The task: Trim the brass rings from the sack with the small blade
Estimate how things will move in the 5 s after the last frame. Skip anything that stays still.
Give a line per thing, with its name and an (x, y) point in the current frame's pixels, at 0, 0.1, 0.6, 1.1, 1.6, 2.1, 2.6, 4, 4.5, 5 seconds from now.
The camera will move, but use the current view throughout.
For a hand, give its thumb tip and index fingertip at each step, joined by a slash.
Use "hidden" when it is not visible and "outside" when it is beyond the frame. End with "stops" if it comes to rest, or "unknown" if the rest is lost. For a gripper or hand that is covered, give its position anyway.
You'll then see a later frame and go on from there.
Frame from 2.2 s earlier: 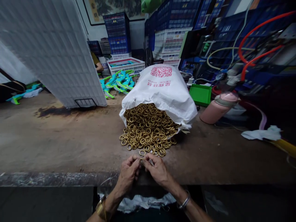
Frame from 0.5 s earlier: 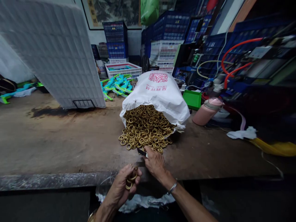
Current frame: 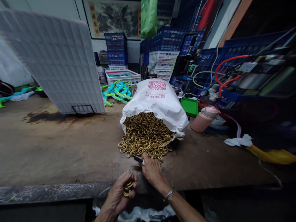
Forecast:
small blade with white handle: (139, 160) (140, 164) (145, 173) (142, 167) (142, 165) (140, 175) (141, 166) (141, 170) (141, 163) (136, 175)
bunch of brass rings: (127, 188) (128, 186) (132, 185) (127, 184) (129, 189) (128, 189) (126, 195) (123, 179) (128, 184) (124, 180)
left hand: (132, 171)/(132, 176) (133, 170)/(133, 176) (135, 170)/(134, 178) (137, 174)/(137, 180) (134, 175)/(134, 182) (132, 173)/(132, 178) (131, 175)/(131, 180) (134, 171)/(133, 178) stops
right hand: (145, 163)/(143, 159) (147, 167)/(143, 162) (139, 170)/(140, 175) (137, 168)/(139, 177) (136, 169)/(138, 178) (143, 179)/(136, 175) (147, 171)/(143, 167) (134, 169)/(136, 172) (135, 167)/(136, 172) (144, 181)/(137, 175)

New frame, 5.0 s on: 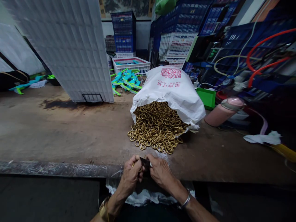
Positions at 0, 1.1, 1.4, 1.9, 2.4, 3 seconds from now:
small blade with white handle: (146, 163) (151, 145) (150, 154) (152, 150) (151, 155) (152, 158)
bunch of brass rings: (135, 166) (134, 169) (135, 157) (135, 160) (136, 164) (137, 170)
left hand: (144, 159)/(142, 164) (139, 154)/(140, 156) (143, 152)/(144, 153) (143, 155)/(143, 160) (144, 157)/(143, 164) (140, 158)/(139, 164)
right hand: (153, 168)/(146, 163) (153, 147)/(150, 144) (148, 155)/(147, 156) (145, 151)/(145, 160) (142, 155)/(144, 160) (146, 156)/(145, 161)

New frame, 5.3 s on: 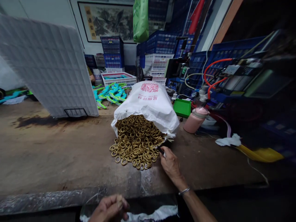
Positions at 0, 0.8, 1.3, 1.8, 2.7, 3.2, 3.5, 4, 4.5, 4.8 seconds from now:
small blade with white handle: (162, 152) (147, 160) (152, 157) (145, 163) (143, 168) (143, 169) (142, 169) (135, 178) (140, 169) (157, 159)
brass ring: hidden hidden (124, 151) (136, 168) (132, 174) (132, 175) (132, 177) (127, 176) (133, 182) (132, 178)
right hand: (161, 154)/(159, 149) (153, 163)/(147, 152) (146, 155)/(143, 154) (136, 164)/(139, 173) (133, 170)/(133, 177) (132, 170)/(133, 177) (133, 170)/(134, 178) (141, 183)/(134, 179) (147, 177)/(141, 173) (155, 161)/(153, 159)

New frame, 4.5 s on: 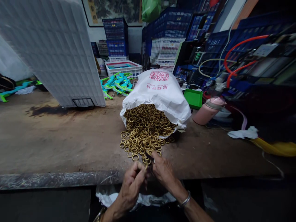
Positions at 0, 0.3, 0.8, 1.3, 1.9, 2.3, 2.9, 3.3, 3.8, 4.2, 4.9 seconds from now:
small blade with white handle: (150, 157) (167, 149) (161, 151) (163, 152) (167, 147) (159, 163) (158, 159) (157, 156) (159, 157) (158, 162) (167, 152)
brass ring: hidden hidden hidden hidden (161, 148) (148, 156) (148, 159) (146, 160) (148, 162) (150, 164) (147, 166)
left hand: (145, 168)/(144, 174) (144, 163)/(147, 167) (141, 162)/(141, 171) (146, 162)/(144, 166) (146, 158)/(148, 156) (144, 164)/(150, 161) (145, 164)/(147, 166) (147, 158)/(146, 165) (150, 162)/(149, 169) (150, 163)/(148, 170) (147, 165)/(150, 172)
right hand: (157, 165)/(150, 160) (165, 150)/(162, 148) (162, 152)/(160, 150) (164, 153)/(162, 152) (159, 147)/(160, 151) (150, 154)/(153, 158) (150, 156)/(151, 158) (148, 156)/(149, 162) (150, 158)/(151, 163) (155, 162)/(152, 165) (167, 155)/(165, 153)

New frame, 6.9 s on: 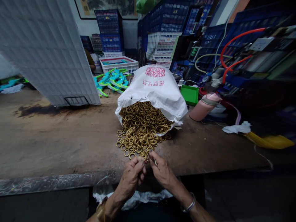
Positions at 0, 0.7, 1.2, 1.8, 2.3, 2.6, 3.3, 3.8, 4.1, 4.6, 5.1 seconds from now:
small blade with white handle: (154, 161) (163, 148) (155, 146) (166, 147) (157, 154) (156, 156) (149, 161) (162, 153) (158, 150) (161, 150) (151, 159)
bunch of brass rings: hidden (137, 178) (135, 174) (143, 163) (141, 164) (139, 164) (136, 165) (135, 172) (135, 171) (136, 171) (137, 170)
brass ring: hidden hidden hidden (155, 148) (148, 156) (146, 157) (143, 160) (140, 159) (140, 159) hidden hidden
brass ring: hidden hidden hidden hidden hidden hidden hidden hidden hidden (156, 153) (144, 159)
left hand: (144, 159)/(145, 164) (142, 161)/(145, 167) (140, 159)/(142, 162) (148, 152)/(147, 152) (148, 157)/(149, 161) (148, 157)/(147, 164) (146, 159)/(143, 166) (140, 157)/(141, 161) (139, 158)/(140, 157) (143, 159)/(139, 160) (141, 155)/(142, 159)
right hand: (151, 160)/(148, 162) (163, 151)/(160, 149) (154, 147)/(152, 147) (156, 147)/(155, 151) (149, 150)/(149, 153) (148, 152)/(149, 158) (156, 165)/(148, 160) (161, 154)/(161, 153) (158, 152)/(158, 152) (157, 150)/(158, 152) (148, 160)/(147, 159)

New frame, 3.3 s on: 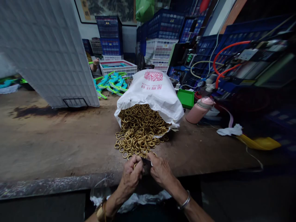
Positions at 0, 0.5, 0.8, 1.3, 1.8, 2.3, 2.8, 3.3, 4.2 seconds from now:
small blade with white handle: (147, 162) (160, 154) (156, 152) (158, 151) (149, 161) (149, 159) (154, 161) (146, 164) (158, 155)
bunch of brass rings: (135, 166) (134, 173) (133, 172) (135, 172) (135, 171) (140, 169) (139, 172) (140, 173) (135, 175)
brass ring: hidden hidden hidden (154, 154) (142, 160) (142, 159) (144, 161) (140, 163) (139, 168)
left hand: (145, 160)/(142, 167) (138, 158)/(140, 162) (137, 159)/(139, 159) (141, 160)/(138, 161) (140, 156)/(140, 160) (142, 159)/(142, 164) (142, 161)/(141, 167) (143, 164)/(141, 169) (140, 162)/(141, 164)
right hand: (154, 167)/(146, 161) (159, 155)/(159, 155) (156, 154)/(156, 154) (155, 152)/(156, 154) (147, 162)/(146, 160) (143, 156)/(145, 162) (148, 157)/(146, 162) (156, 167)/(149, 161) (158, 158)/(157, 157)

